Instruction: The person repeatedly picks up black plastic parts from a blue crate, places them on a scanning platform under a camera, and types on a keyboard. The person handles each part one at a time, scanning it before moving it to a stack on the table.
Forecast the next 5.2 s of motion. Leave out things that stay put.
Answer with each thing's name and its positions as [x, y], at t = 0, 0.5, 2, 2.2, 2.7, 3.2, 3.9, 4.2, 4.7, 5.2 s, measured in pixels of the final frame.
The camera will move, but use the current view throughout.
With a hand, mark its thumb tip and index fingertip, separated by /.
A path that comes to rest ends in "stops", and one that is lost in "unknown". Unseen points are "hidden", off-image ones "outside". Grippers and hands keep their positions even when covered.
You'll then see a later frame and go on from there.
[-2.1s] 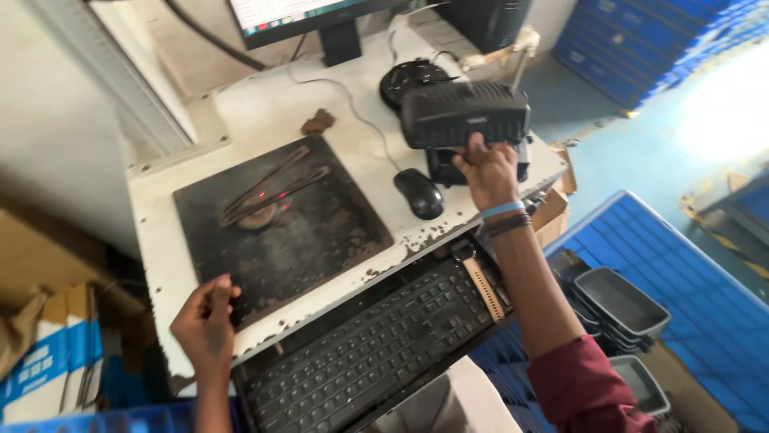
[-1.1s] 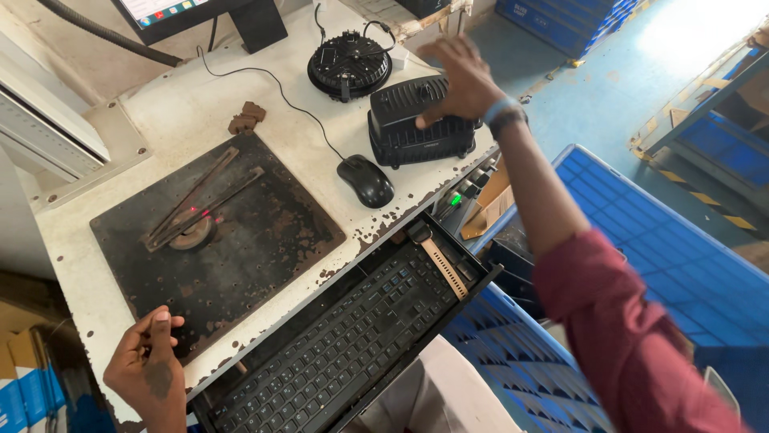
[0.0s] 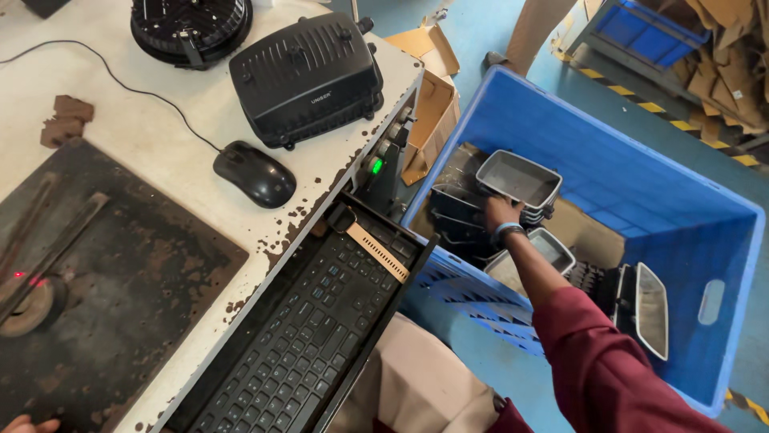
black ribbed plastic housing: [463, 190] [514, 197] outside outside [18, 327] [92, 307] stops
left hand: [73, 381]/[38, 384] [173, 381]/[85, 356] outside outside outside outside outside outside outside outside
right hand: [471, 213]/[484, 201] [515, 230]/[504, 218] outside outside outside outside outside outside outside outside

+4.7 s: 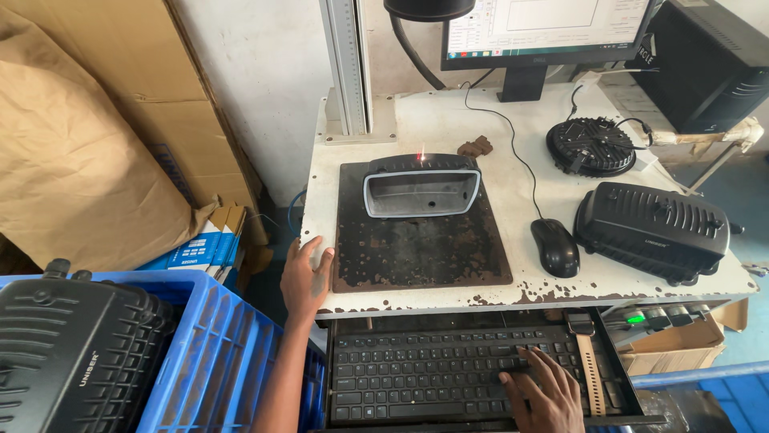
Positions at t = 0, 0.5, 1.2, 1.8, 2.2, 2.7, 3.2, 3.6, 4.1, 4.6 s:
right hand: [507, 381]/[511, 378] [503, 385]/[506, 381] [499, 382]/[502, 377] [501, 382]/[505, 378] [498, 381]/[505, 378] [501, 383]/[505, 379] [497, 385]/[507, 384] [496, 385]/[506, 382] [497, 386]/[507, 383] [477, 381]/[489, 374]

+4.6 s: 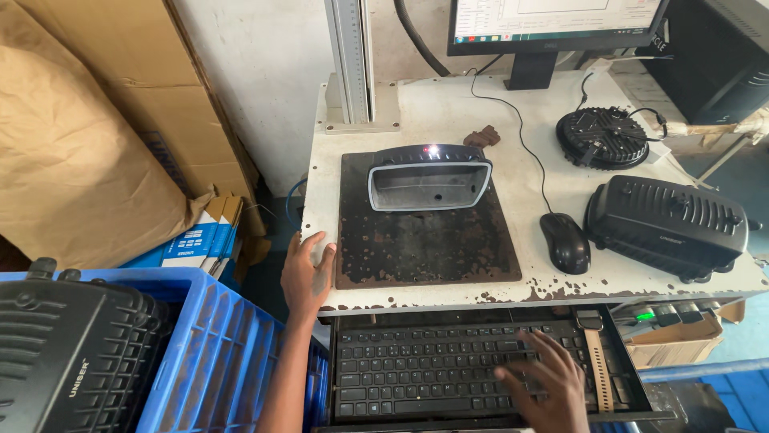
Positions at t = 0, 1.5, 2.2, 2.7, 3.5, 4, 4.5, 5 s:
black ribbed plastic housing: [430, 179] [656, 191] [631, 203] [632, 203] [628, 202] [646, 195] stops
black ribbed plastic housing: hidden hidden hidden hidden hidden [654, 422] [768, 408] [469, 251]
left hand: [334, 245]/[322, 234] [304, 246]/[298, 240] [323, 240]/[317, 235] [342, 220]/[334, 216] [334, 235]/[329, 227] unknown
right hand: [496, 373]/[508, 366] [678, 215]/[676, 220] [631, 217]/[675, 155] [632, 239]/[664, 163] [659, 222]/[707, 182] outside/[684, 432] outside [556, 254]/[581, 232]

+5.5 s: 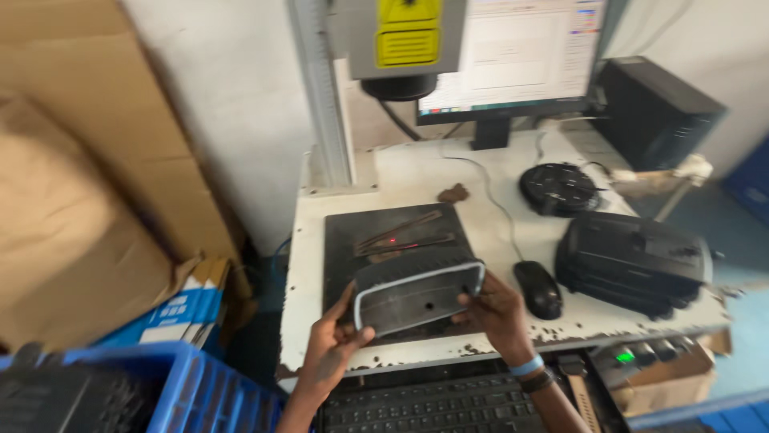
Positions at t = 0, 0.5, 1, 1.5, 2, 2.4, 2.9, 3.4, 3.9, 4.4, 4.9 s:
black ribbed plastic housing: [417, 292] [412, 239] [410, 233] [410, 233] [412, 233] [411, 235] [416, 245] stops
left hand: [366, 337]/[347, 295] [374, 262]/[358, 234] [373, 247]/[358, 224] [373, 247]/[361, 226] [376, 247]/[364, 229] [374, 249]/[363, 233] [366, 271]/[334, 248] [319, 310]/[299, 303] stops
right hand: [463, 300]/[467, 265] [453, 246]/[460, 224] [445, 240]/[448, 223] [446, 241]/[447, 225] [446, 242]/[448, 225] [446, 244]/[448, 230] [478, 277]/[486, 262] outside stops

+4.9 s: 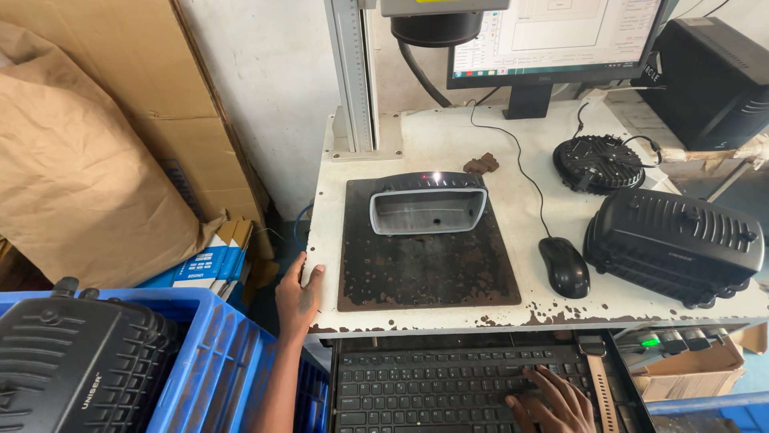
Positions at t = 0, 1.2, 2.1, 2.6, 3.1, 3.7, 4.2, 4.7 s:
right hand: [510, 399]/[522, 403] [511, 402]/[520, 404] [512, 405]/[520, 405] [508, 405]/[518, 406] [505, 407]/[511, 405] [458, 310]/[449, 299] [417, 217]/[402, 217] [408, 194]/[394, 200]

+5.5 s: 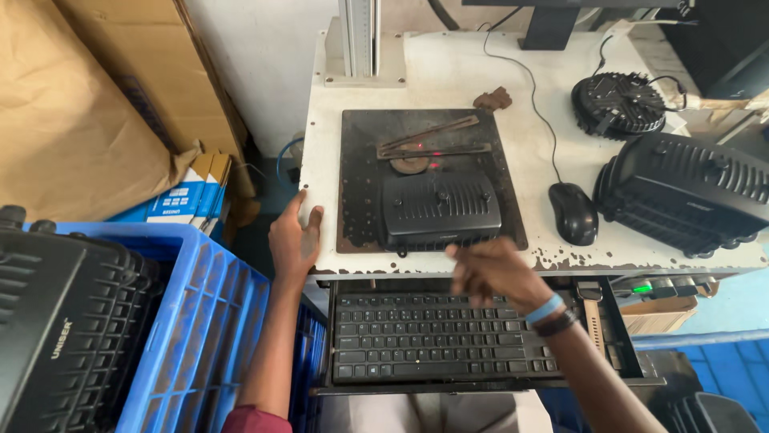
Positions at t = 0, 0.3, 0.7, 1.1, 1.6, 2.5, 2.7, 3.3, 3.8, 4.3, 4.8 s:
black ribbed plastic housing: [440, 207] [445, 206] [632, 167] [715, 176] [717, 178] [725, 179] stops
black ribbed plastic housing: hidden hidden hidden outside outside outside outside outside [683, 287] [478, 125] [476, 127]
left hand: [324, 207]/[304, 192] [326, 206]/[308, 192] [312, 216]/[297, 199] [325, 217]/[307, 202] [333, 215]/[318, 200] unknown
right hand: [453, 247]/[457, 271] [451, 246]/[451, 166] [624, 219]/[687, 134] [719, 223]/outside [722, 224]/[753, 148] outside outside outside [755, 352]/[768, 347] [525, 147]/[536, 131] [510, 155]/[526, 136]

